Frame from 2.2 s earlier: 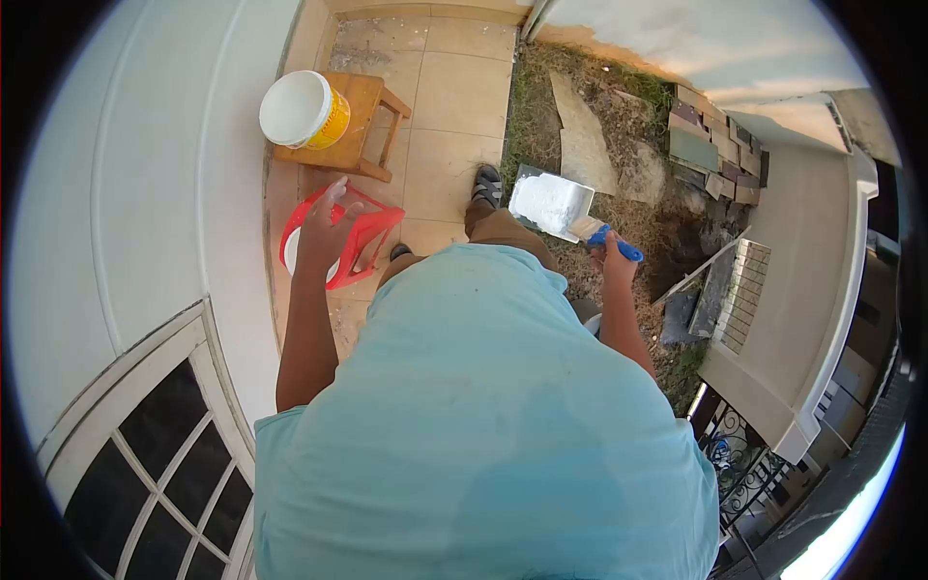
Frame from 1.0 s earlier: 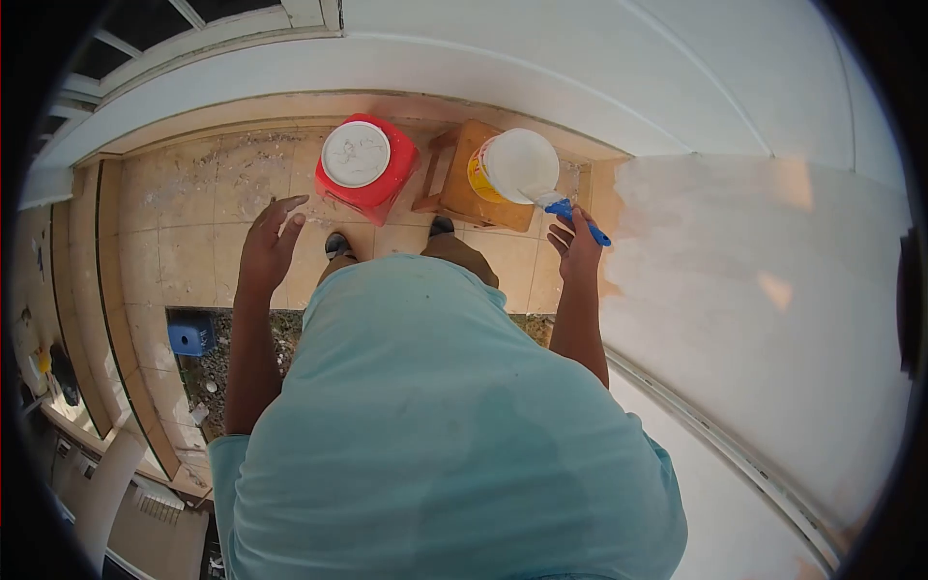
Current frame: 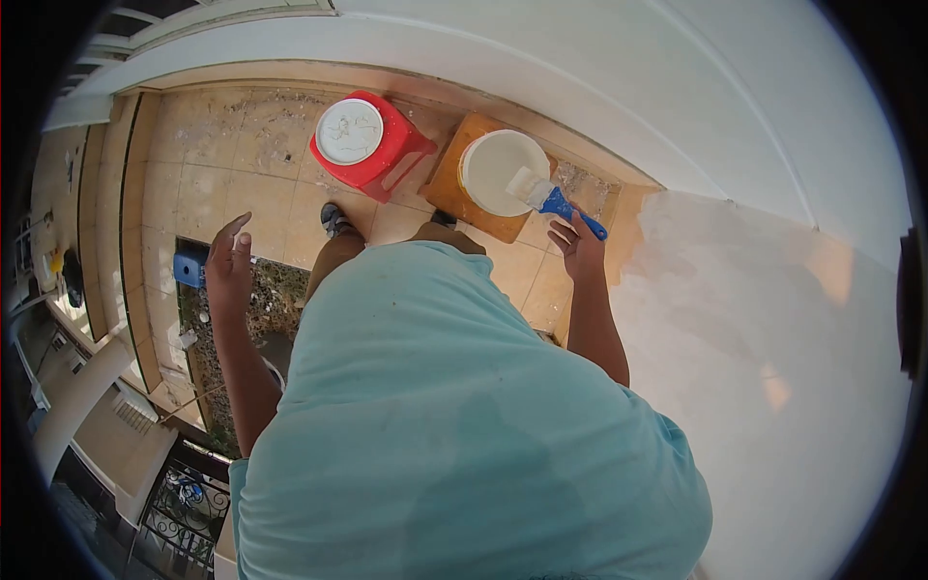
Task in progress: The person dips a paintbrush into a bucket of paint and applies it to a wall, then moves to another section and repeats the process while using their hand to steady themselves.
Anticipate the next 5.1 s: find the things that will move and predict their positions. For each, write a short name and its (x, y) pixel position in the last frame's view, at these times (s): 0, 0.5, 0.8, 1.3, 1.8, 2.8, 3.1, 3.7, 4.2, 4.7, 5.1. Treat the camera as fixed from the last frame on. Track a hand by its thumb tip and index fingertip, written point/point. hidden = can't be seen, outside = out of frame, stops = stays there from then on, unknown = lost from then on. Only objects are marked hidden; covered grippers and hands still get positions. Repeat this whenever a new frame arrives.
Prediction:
blue-handled paintbrush: (555, 203) (551, 214) (542, 204) (524, 217) (543, 218) (244, 58) (167, 49) hidden hidden hidden hidden
left hand: (245, 232)/(245, 216) (274, 203)/(270, 184) (286, 214)/(280, 195) (284, 244)/(275, 226) (261, 245)/(255, 228) (145, 335)/(147, 327) (127, 331)/(128, 328) (89, 312)/(92, 312) (54, 268)/(57, 273) (52, 245)/(53, 249) (45, 247)/(47, 258)
right hand: (575, 213)/(569, 204) (567, 225)/(562, 216) (552, 224)/(553, 210) (537, 249)/(524, 232) (574, 229)/(557, 224) (282, 59)/(238, 88) (188, 41)/(164, 65) unknown

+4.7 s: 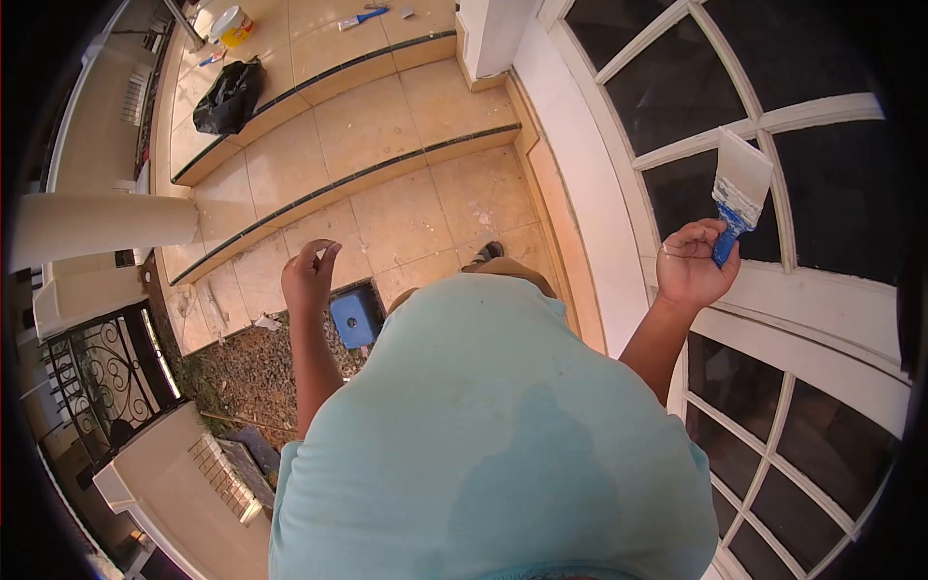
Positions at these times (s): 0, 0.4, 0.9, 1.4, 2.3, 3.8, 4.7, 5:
blue-handled paintbrush: (735, 207) (707, 84) (688, 76) (665, 75) (663, 75) outside outside outside
left hand: (335, 247)/(328, 248) (307, 194)/(293, 223) (348, 30)/(340, 39) (434, 52)/(439, 37) (461, 52)/(442, 59) outside outside outside
right hand: (738, 246)/(728, 235) (725, 125)/(711, 103) (697, 116)/(686, 82) (678, 99)/(674, 71) (679, 100)/(677, 76) outside (697, 27)/(690, 2) (702, 32)/(694, 6)

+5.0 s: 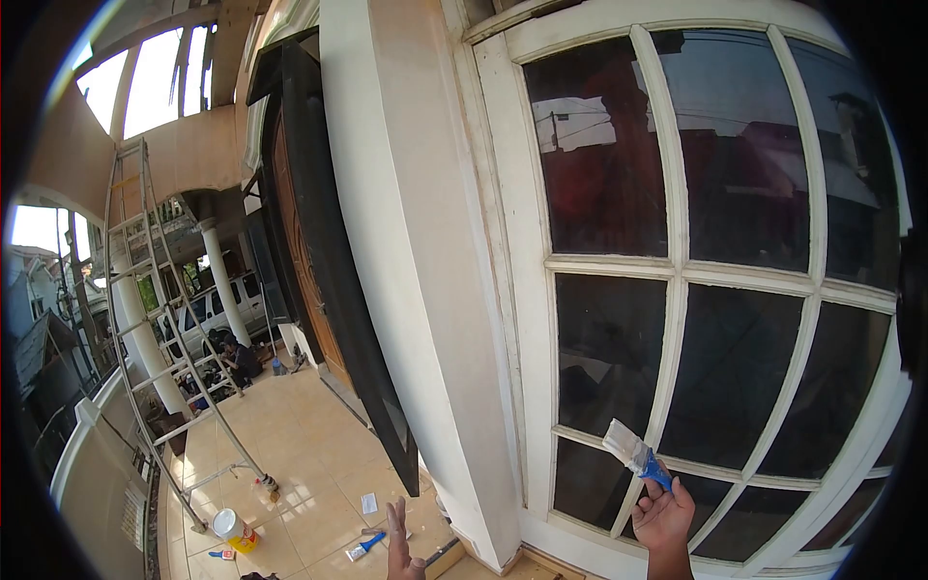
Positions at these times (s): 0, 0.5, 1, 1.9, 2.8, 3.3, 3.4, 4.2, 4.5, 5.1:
blue-handled paintbrush: (645, 463) (632, 458) (610, 467) hidden hidden hidden hidden hidden hidden hidden
left hand: (411, 545)/(372, 500) (376, 558)/(343, 525) outside outside outside/(766, 533) unknown
right hand: (681, 479)/(661, 462) (670, 475)/(649, 459) (649, 488)/(624, 471) unknown

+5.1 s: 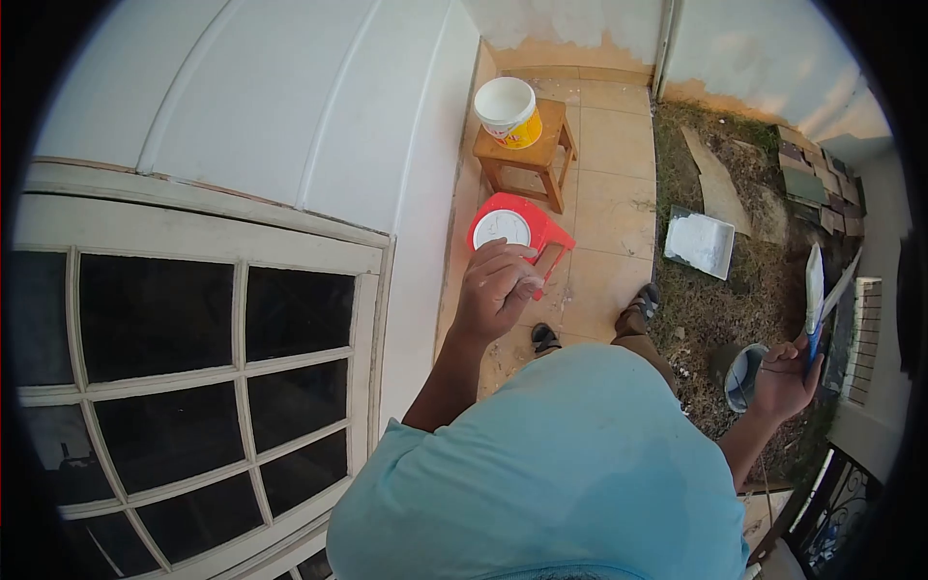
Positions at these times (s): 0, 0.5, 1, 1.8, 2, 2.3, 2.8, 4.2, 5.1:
blue-handled paintbrush: (813, 319) (813, 147) (766, 55) outside outside outside outside outside outside
left hand: (538, 276)/(534, 276) (544, 124)/(543, 125) (487, 28)/(482, 38) outside/(459, 22) outside/(480, 4) outside/(475, 16) outside outside outside
right hand: (818, 359)/(815, 324) (839, 181)/(822, 150) (792, 76)/(774, 59) outside outside outside outside outside outside

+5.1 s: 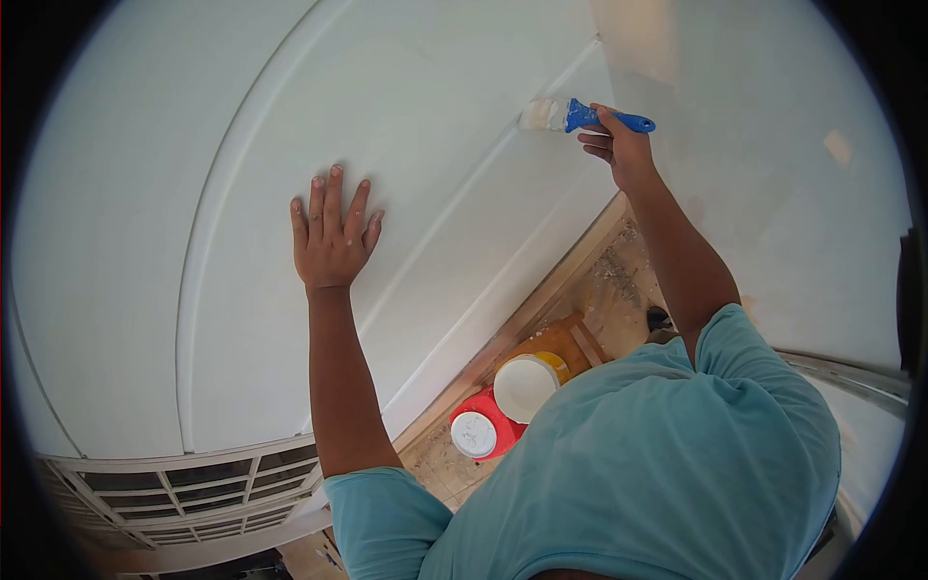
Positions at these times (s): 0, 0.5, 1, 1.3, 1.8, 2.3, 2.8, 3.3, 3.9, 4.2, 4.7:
blue-handled paintbrush: (579, 116) (526, 173) (525, 177) (582, 112) (570, 123) (493, 233) (579, 113) (562, 130) (459, 271) (497, 216) (610, 93)
right hand: (599, 111)/(588, 109) (534, 187)/(532, 170) (540, 177)/(533, 167) (598, 112)/(592, 104) (581, 131)/(578, 119) (510, 225)/(502, 215) (598, 108)/(590, 106) (568, 141)/(569, 128) (473, 272)/(469, 258) (512, 208)/(508, 204) (625, 100)/(625, 96)

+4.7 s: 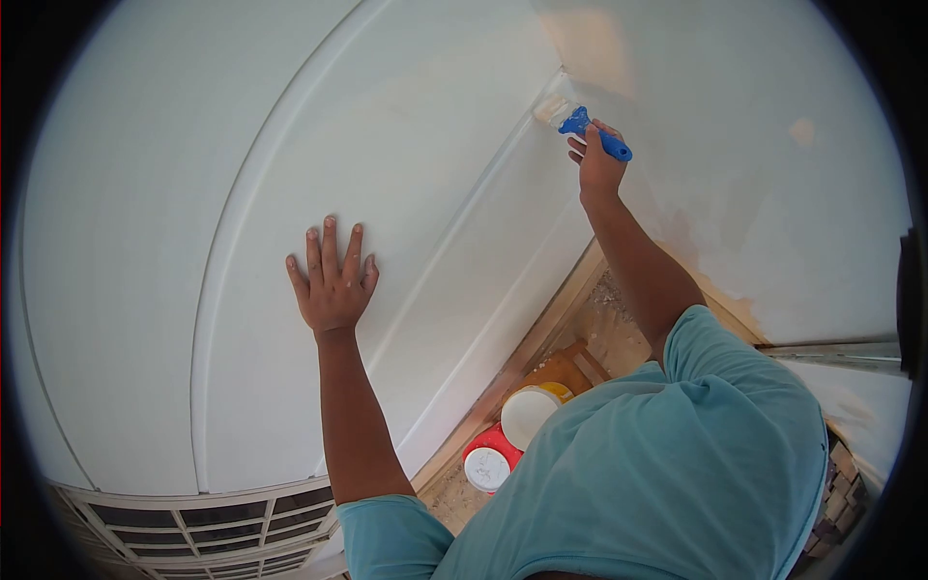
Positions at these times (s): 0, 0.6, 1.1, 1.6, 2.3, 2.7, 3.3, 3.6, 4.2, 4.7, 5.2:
blue-handled paintbrush: (577, 123) (576, 134) (559, 150) (526, 185) (498, 208) (600, 93) (685, 280) (674, 327) (616, 364) (662, 336) (711, 331)
right hand: (591, 128)/(592, 124) (585, 142)/(585, 137) (571, 147)/(571, 144) (532, 193)/(534, 186) (510, 205)/(506, 199) (611, 99)/(609, 95) (703, 275)/(698, 277) (699, 332)/(692, 327) (645, 362)/(638, 359) (689, 337)/(680, 330) (737, 339)/(729, 332)

